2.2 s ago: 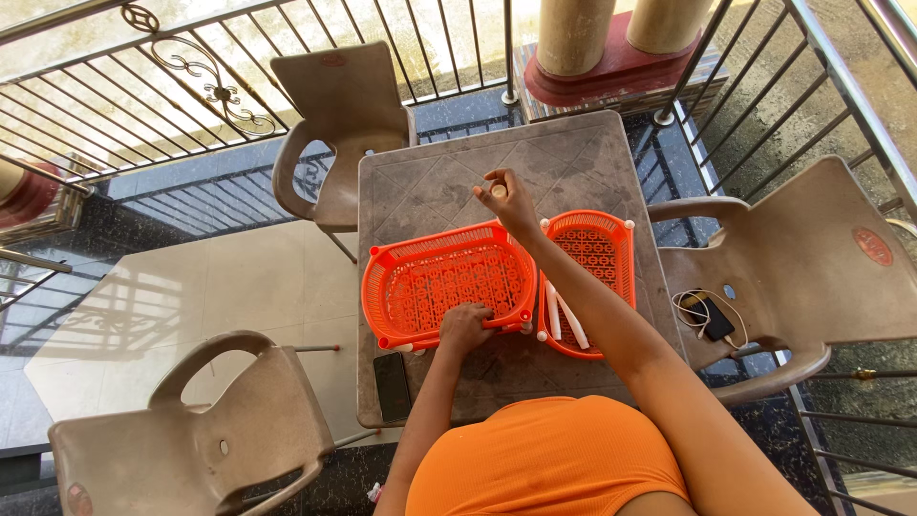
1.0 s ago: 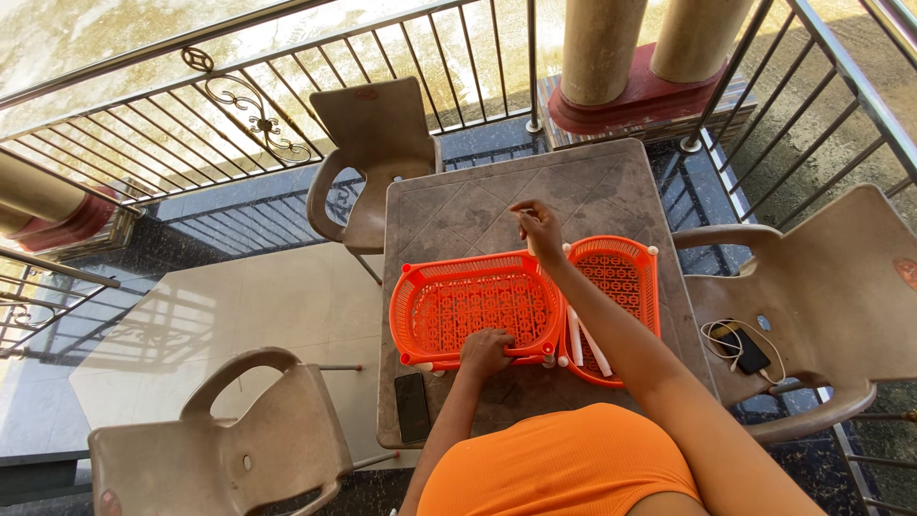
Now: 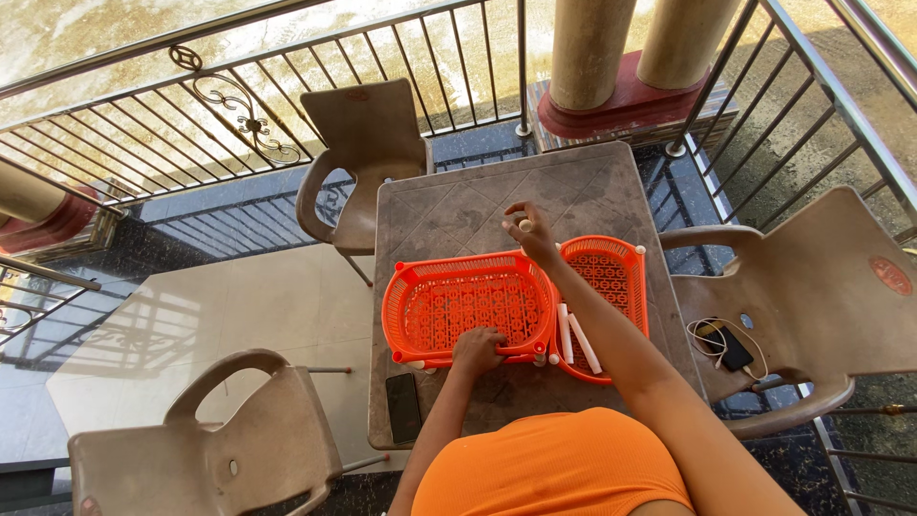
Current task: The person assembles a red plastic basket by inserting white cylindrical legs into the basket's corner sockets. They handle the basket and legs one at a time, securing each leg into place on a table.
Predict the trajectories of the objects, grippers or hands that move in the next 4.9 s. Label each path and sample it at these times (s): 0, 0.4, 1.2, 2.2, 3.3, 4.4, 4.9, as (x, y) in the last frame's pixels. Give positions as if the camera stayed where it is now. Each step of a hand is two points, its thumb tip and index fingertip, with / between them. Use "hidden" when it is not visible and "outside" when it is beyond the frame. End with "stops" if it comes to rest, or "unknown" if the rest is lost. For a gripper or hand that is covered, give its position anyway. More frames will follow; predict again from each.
large red plastic basket: (467, 308) (469, 310) (468, 306) (467, 306) (464, 291) (484, 293) (485, 286)
white cylindrical leg: (526, 229) (526, 228) (526, 232) (526, 237) (581, 293) (626, 309) (585, 309)
left hand: (504, 356)/(500, 349) (506, 355)/(502, 345) (504, 354)/(500, 347) (502, 351)/(499, 344) (498, 325)/(497, 320) (485, 342)/(479, 332) (413, 342)/(408, 332)
right hand: (505, 227)/(510, 218) (509, 231)/(529, 217) (512, 234)/(526, 220) (520, 235)/(515, 225) (626, 290)/(615, 291) (663, 322)/(659, 315) (617, 327)/(620, 314)

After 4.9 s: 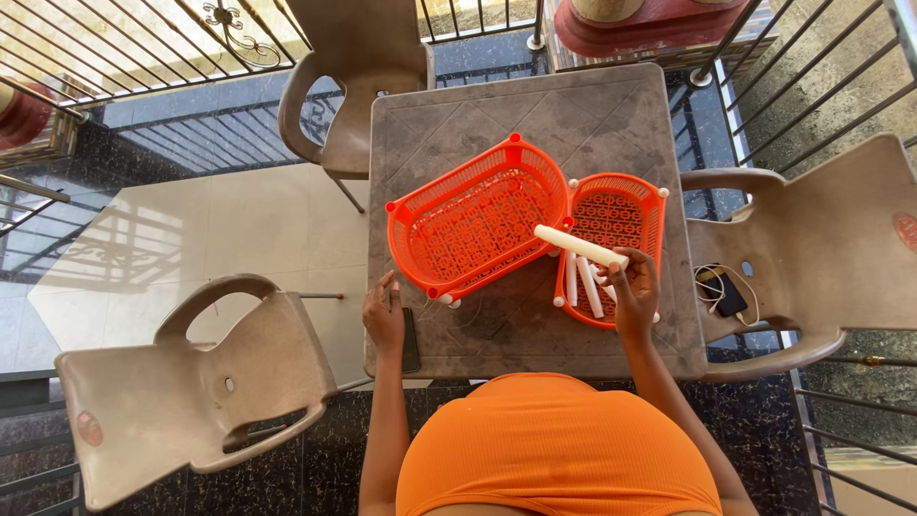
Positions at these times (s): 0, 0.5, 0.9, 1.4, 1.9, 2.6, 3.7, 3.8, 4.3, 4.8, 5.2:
white cylindrical leg: (580, 247) (407, 259) (354, 220) (366, 206) (369, 202) (367, 208) (370, 208) (369, 208) (371, 204) (371, 204) (377, 217)
left hand: (398, 280)/(392, 269) (419, 266)/(417, 259) (371, 224)/(359, 213) (380, 214)/(370, 198) (383, 210)/(374, 196) (369, 203)/(356, 200) (333, 183)/(365, 204) (329, 181)/(364, 202) (327, 185)/(362, 190) (345, 180)/(373, 196) (338, 180)/(361, 212)
right hand: (613, 266)/(616, 252) (464, 306)/(471, 257) (538, 304)/(539, 280) (514, 301)/(510, 281) (515, 302)/(512, 282) (501, 283)/(500, 260) stops

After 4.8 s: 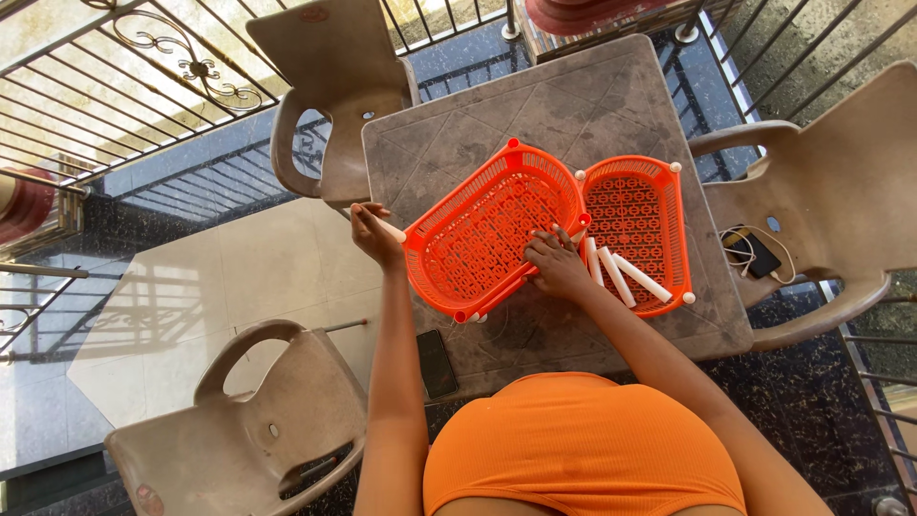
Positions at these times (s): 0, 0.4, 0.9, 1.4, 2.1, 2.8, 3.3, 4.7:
large red plastic basket: (494, 231) (492, 232) (493, 235) (493, 235) (493, 231) (482, 221) (497, 215) (499, 203)
white cylindrical leg: (383, 226) (391, 238) (391, 240) (392, 244) (392, 237) (389, 266) (417, 273) (412, 254)
white cylindrical leg: (616, 277) (616, 277) (616, 277) (616, 277) (616, 277) (616, 277) (611, 272) (542, 274)
left hand: (353, 208)/(383, 217) (345, 209)/(374, 236) (358, 216)/(381, 228) (356, 206)/(371, 241) (350, 211)/(377, 232) (388, 255)/(386, 251) (419, 258)/(414, 261) (514, 296)/(505, 285)
right hand: (525, 278)/(527, 257) (530, 277)/(527, 256) (531, 279)/(530, 262) (533, 280)/(532, 262) (534, 276)/(532, 257) (613, 241)/(612, 225) (598, 293)/(620, 267) (537, 288)/(534, 267)

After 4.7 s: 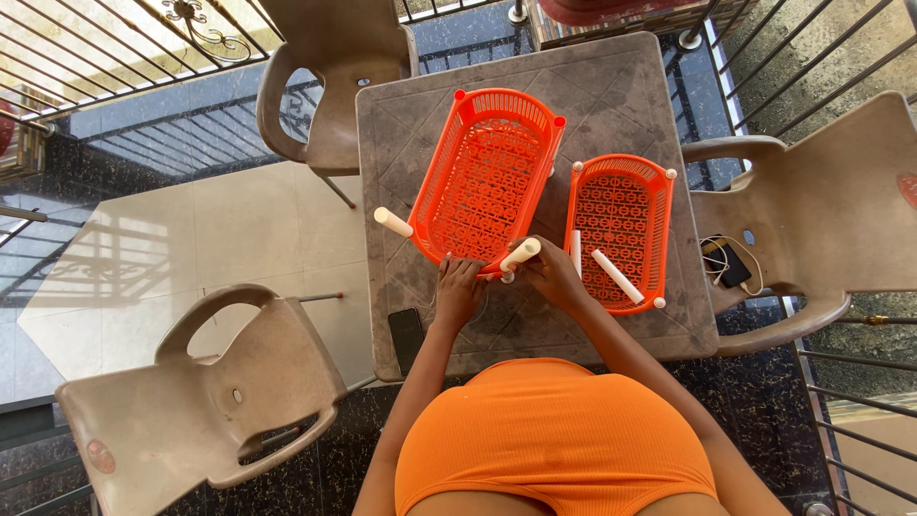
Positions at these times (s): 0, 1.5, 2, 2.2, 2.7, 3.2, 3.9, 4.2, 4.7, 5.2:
large red plastic basket: (486, 182) (487, 186) (488, 185) (486, 178) (483, 189) (480, 187) (483, 190) (480, 190) (473, 153) (474, 157)
white cylindrical leg: (520, 254) (632, 225) (538, 252) (513, 266) (511, 268) (509, 268) (506, 267) (503, 269) (483, 230) (481, 228)
left hand: (491, 277)/(483, 265) (482, 275)/(476, 265) (488, 275)/(482, 264) (496, 274)/(497, 250) (505, 273)/(495, 262) (499, 269)/(499, 254) (509, 272)/(500, 253) (500, 272)/(497, 248) (478, 229)/(475, 214) (484, 234)/(474, 222)
right hand: (514, 269)/(513, 248) (687, 217)/(665, 217) (546, 258)/(549, 236) (525, 277)/(514, 251) (517, 278)/(509, 255) (518, 280)/(508, 258) (520, 278)/(498, 247) (518, 271)/(495, 246) (498, 223)/(478, 202) (483, 226)/(480, 204)

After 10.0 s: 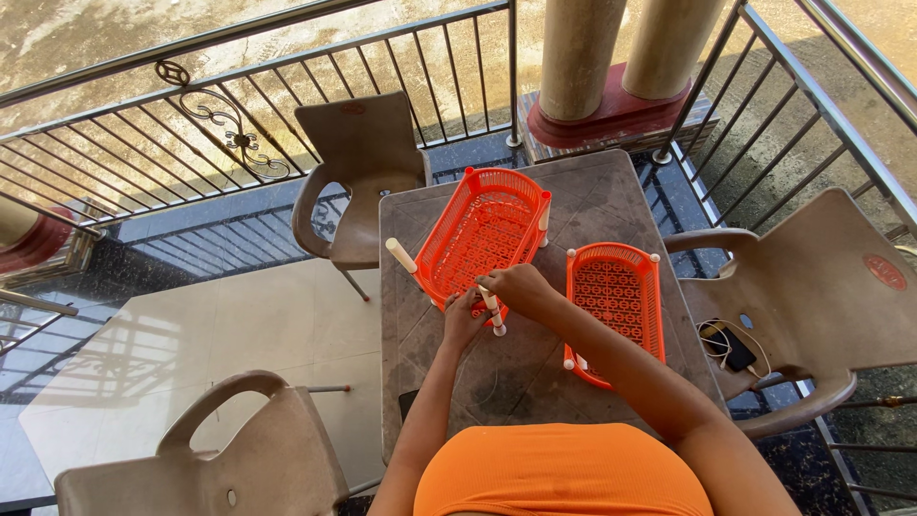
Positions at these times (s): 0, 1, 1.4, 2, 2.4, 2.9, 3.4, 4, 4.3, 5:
large red plastic basket: (481, 241) (481, 241) (484, 240) (489, 245) (490, 246) (489, 246) (482, 246) (470, 242) (471, 246) (483, 262)
white cylindrical leg: (401, 255) (401, 255) (401, 255) (401, 255) (401, 255) (401, 255) (393, 233) (384, 209) (386, 215) (409, 205)
white cylindrical leg: (489, 297) (487, 299) (483, 287) (479, 303) (479, 303) (479, 303) (445, 302) (413, 287) (415, 294) (405, 293)
left hand: (495, 310)/(483, 296) (497, 310)/(481, 295) (497, 312)/(483, 307) (492, 319)/(486, 310) (494, 316)/(488, 304) (492, 318)/(482, 306) (463, 318)/(461, 307) (465, 306)/(412, 297) (482, 308)/(468, 276) (460, 296)/(455, 299)
right hand: (501, 289)/(485, 279) (495, 287)/(490, 280) (469, 289)/(496, 275) (579, 320)/(591, 320) (600, 355)/(611, 355) (623, 356)/(626, 342) (624, 367)/(627, 349) (617, 368)/(627, 345) (614, 366)/(628, 342) (614, 353)/(625, 347)

